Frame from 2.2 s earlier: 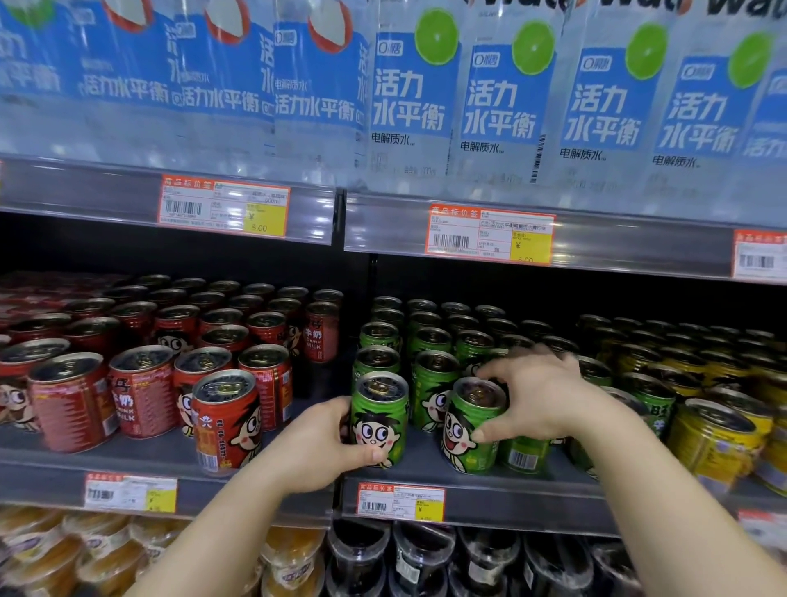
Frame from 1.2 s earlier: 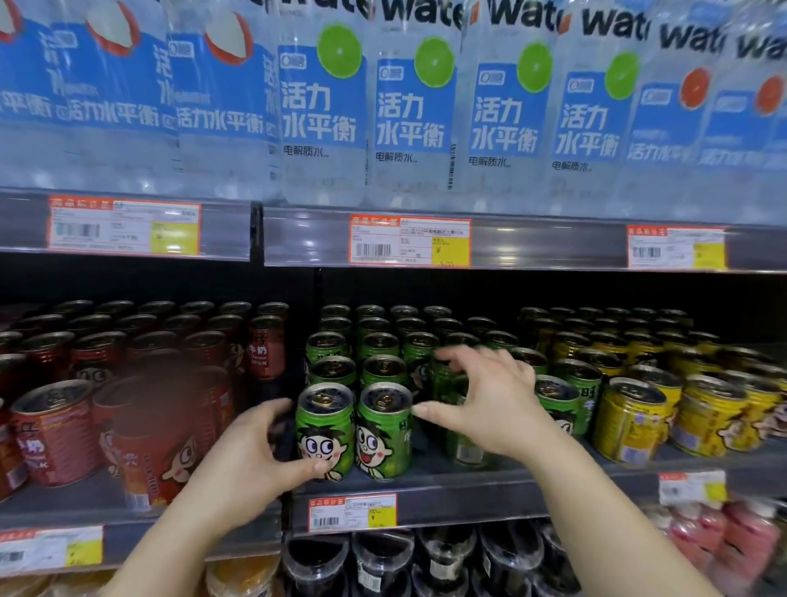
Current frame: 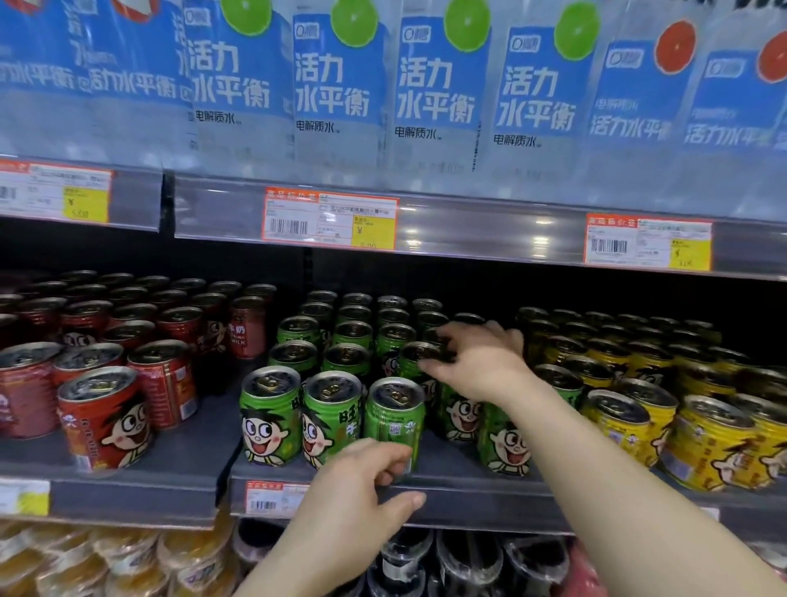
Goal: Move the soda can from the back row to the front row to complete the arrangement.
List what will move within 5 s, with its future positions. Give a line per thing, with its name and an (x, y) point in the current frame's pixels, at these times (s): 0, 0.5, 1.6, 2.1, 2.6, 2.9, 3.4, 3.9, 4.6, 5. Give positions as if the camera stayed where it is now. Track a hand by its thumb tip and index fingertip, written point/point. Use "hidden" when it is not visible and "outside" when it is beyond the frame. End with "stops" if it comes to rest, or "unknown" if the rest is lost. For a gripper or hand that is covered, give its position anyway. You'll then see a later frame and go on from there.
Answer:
green cartoon milk can: (505, 441) (505, 441) (505, 441) (510, 428) (459, 427) stops
green cartoon milk can: (559, 385) (559, 385) (559, 385) (559, 385) (559, 385) (545, 413) (546, 410) (518, 426) stops
green cartoon milk can: (461, 409) (461, 409) (452, 393) (452, 372) stops
green cartoon milk can: hidden hidden hidden (510, 367) (510, 367) (503, 385) (492, 372) stops
left hand: (424, 490)/(422, 443) (437, 477)/(432, 428) (449, 482)/(443, 432) (437, 488)/(435, 447) (449, 491)/(443, 443) (491, 504)/(487, 458) (486, 498)/(484, 460) (490, 498)/(486, 459) (581, 511)/(564, 441) (511, 481)/(510, 464)
right hand: (418, 355)/(435, 329) (408, 352)/(415, 345) (439, 377)/(453, 342) (502, 411)/(520, 369) (493, 407)/(489, 368) (503, 376)/(520, 349) (536, 414)/(542, 361) (508, 361)/(513, 337) (538, 342)/(535, 333) (522, 481)/(521, 472)

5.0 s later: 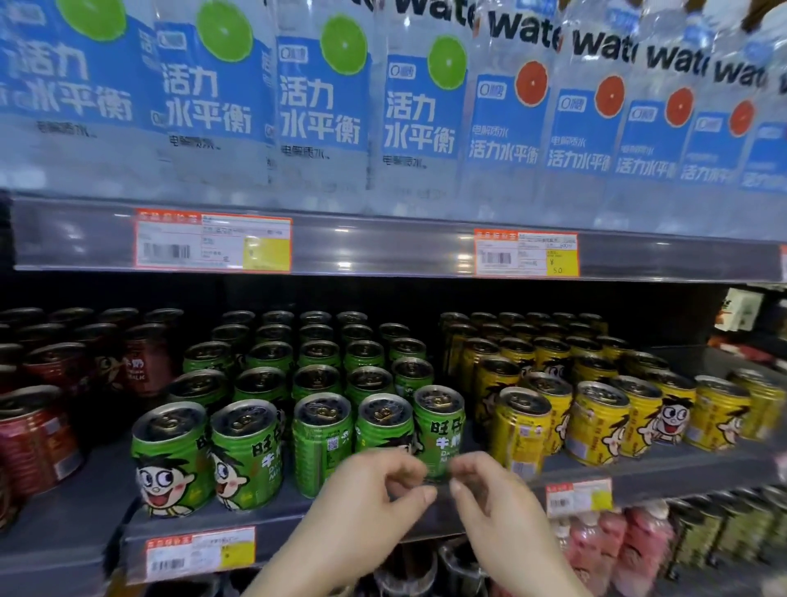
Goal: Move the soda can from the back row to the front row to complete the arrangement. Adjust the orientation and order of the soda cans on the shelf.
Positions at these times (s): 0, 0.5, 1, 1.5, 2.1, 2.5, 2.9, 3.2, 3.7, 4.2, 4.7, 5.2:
yellow cartoon milk can: (520, 432) (520, 432) (520, 432) (556, 424) (580, 419) (542, 424) (531, 425) stops
yellow cartoon milk can: (596, 422) (596, 422) (596, 422) (596, 422) (596, 422) (596, 422) (596, 422) (589, 421) (577, 418) stops
yellow cartoon milk can: (670, 406) (670, 406) (670, 406) (670, 406) (670, 406) (670, 406) (670, 406) (670, 406) (670, 406) (670, 406) (670, 406) (691, 403)
yellow cartoon milk can: (547, 407) (547, 407) (547, 407) (547, 407) (547, 407) (543, 404) (550, 391) (545, 371) stops
left hand: (434, 488)/(433, 471) (419, 504)/(416, 465) (529, 505)/(485, 431) (552, 440)/(500, 396) (590, 440)/(554, 398) (558, 435)/(492, 389) (554, 442)/(500, 396) (570, 480)/(506, 443) (565, 490)/(498, 477) (567, 499)/(494, 481) (566, 498)/(491, 484) (559, 500)/(481, 485)
right hand: (446, 485)/(443, 477) (504, 492)/(505, 480) (606, 465)/(603, 451) (616, 441)/(633, 385) (593, 366)/(575, 338) (554, 400)/(538, 370) (577, 384)/(551, 346) (601, 427)/(561, 375) (594, 419)/(569, 367) (636, 427)/(613, 385) (585, 367)/(591, 356) (676, 406)/(637, 367)

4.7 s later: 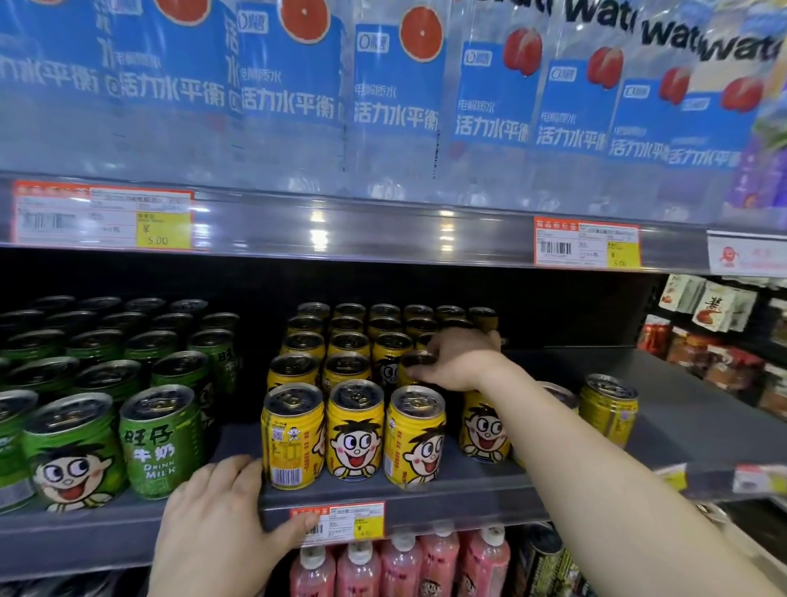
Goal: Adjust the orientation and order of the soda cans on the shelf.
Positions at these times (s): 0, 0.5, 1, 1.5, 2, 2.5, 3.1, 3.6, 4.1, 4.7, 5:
yellow cartoon milk can: (487, 426) (490, 416) (490, 430) (484, 412) (486, 377) stops
yellow cartoon milk can: (557, 399) (557, 399) (557, 399) (557, 399) (555, 428) (484, 432) (472, 431) (472, 427) (474, 419) stops
yellow cartoon milk can: (606, 411) (606, 411) (606, 411) (606, 411) (606, 411) (606, 411) (544, 427) (552, 423) (552, 423) (552, 423) (558, 428)
left hand: (317, 525)/(257, 502) (314, 527)/(249, 502) (314, 528)/(249, 499) (320, 507)/(257, 503) (315, 516)/(249, 497) (296, 523)/(236, 504) (314, 519)/(251, 500) (319, 512)/(258, 490) (314, 520)/(255, 490) (313, 523)/(253, 497) (314, 517)/(246, 498)
right hand: (402, 368)/(431, 356) (487, 419)/(471, 370) (477, 391)/(462, 349) (459, 422)/(453, 363) (533, 416)/(548, 373) (494, 406)/(493, 370) (512, 442)/(525, 386) (465, 449)/(486, 363) (428, 479)/(415, 482) (451, 466)/(445, 464) (534, 441)/(549, 432)

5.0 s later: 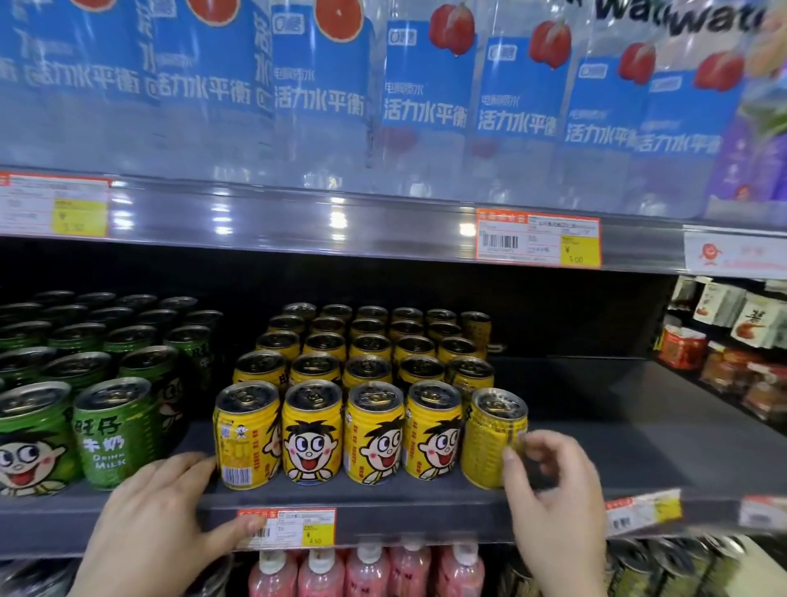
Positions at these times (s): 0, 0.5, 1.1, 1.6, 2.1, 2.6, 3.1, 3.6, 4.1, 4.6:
left hand: (261, 520)/(204, 496) (263, 517)/(207, 500) (23, 517)/(9, 455) outside outside outside outside outside outside outside
right hand: (498, 454)/(514, 445) (469, 446)/(513, 403) (57, 512)/(58, 482) outside outside outside outside outside outside outside

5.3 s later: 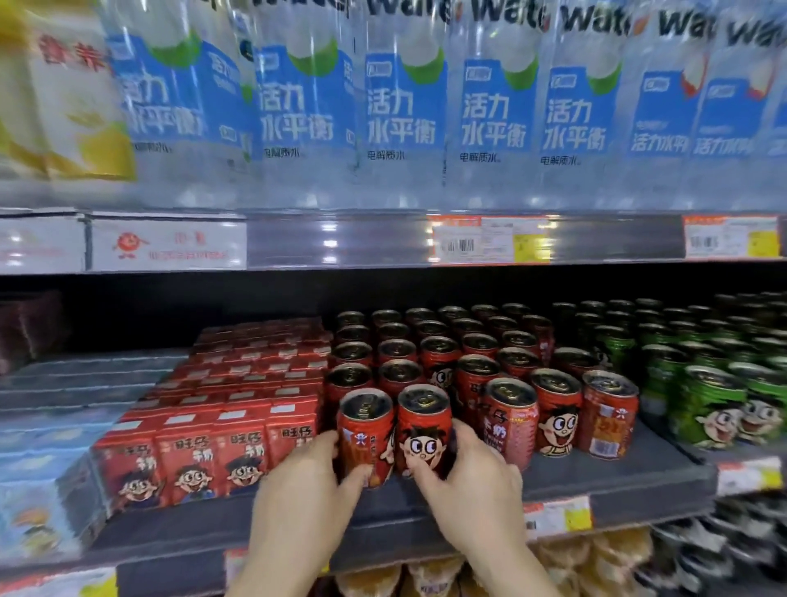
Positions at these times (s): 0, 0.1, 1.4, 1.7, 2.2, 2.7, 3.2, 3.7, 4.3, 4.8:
red cartoon milk can: (607, 415) (607, 415) (607, 415) (607, 415) (607, 415) (607, 415) (607, 415) (608, 412) (587, 413) (590, 415)
red cartoon milk can: (555, 412) (555, 412) (555, 412) (555, 412) (555, 412) (555, 412) (555, 412) (550, 412) (537, 412) (548, 416)
red cartoon milk can: (508, 423) (508, 423) (508, 423) (508, 423) (508, 423) (508, 423) (504, 423) (476, 429) stops
left hand: (377, 451)/(345, 414) (378, 450)/(350, 420) (391, 460)/(352, 449) (389, 470)/(356, 457) (396, 502)/(352, 496) (396, 510)/(354, 497) (487, 530)/(449, 496) (483, 530)/(448, 497) (481, 515)/(443, 491) (482, 517)/(445, 494)
right hand: (411, 445)/(438, 416) (410, 447)/(440, 413) (382, 380)/(410, 370) (367, 369)/(391, 350) (337, 383)/(366, 364) (429, 339)/(431, 345) (504, 451)/(528, 403) (599, 425)/(637, 387) (566, 410)/(585, 344) (528, 411)/(519, 370)

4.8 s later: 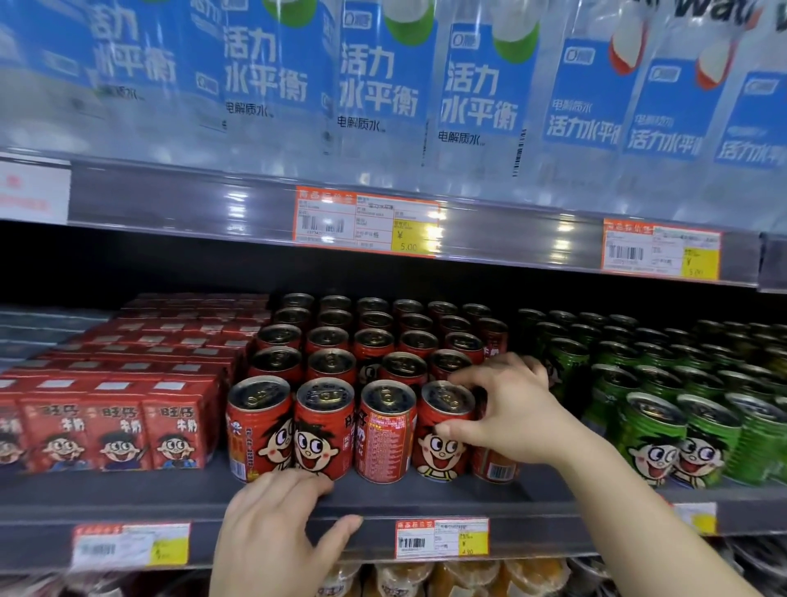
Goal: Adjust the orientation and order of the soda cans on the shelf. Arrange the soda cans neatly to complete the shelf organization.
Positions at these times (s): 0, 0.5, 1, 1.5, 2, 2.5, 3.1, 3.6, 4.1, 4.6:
red cartoon milk can: (403, 368) (392, 368) (385, 368) (385, 368) (385, 368) (385, 368) (385, 368) hidden hidden hidden
red cartoon milk can: (259, 427) (259, 427) (259, 427) (259, 427) (259, 427) (259, 427) (261, 430) (251, 436) (246, 436) (239, 454)
left hand: (359, 529)/(334, 498) (360, 532)/(336, 499) (363, 533)/(341, 499) (365, 515)/(338, 494) (367, 514)/(337, 494) (363, 529)/(337, 502) (282, 433)/(220, 381) (287, 405)/(266, 375) (253, 429)/(265, 387) (328, 421)/(327, 344)
right hand: (433, 421)/(441, 376) (383, 394)/(398, 360) (456, 361)/(476, 358) (520, 346)/(523, 353) (519, 360)/(503, 366) (484, 469)/(493, 408) (366, 463)/(375, 430) (288, 417)/(344, 382) (301, 412)/(334, 373) (429, 378)/(440, 372)

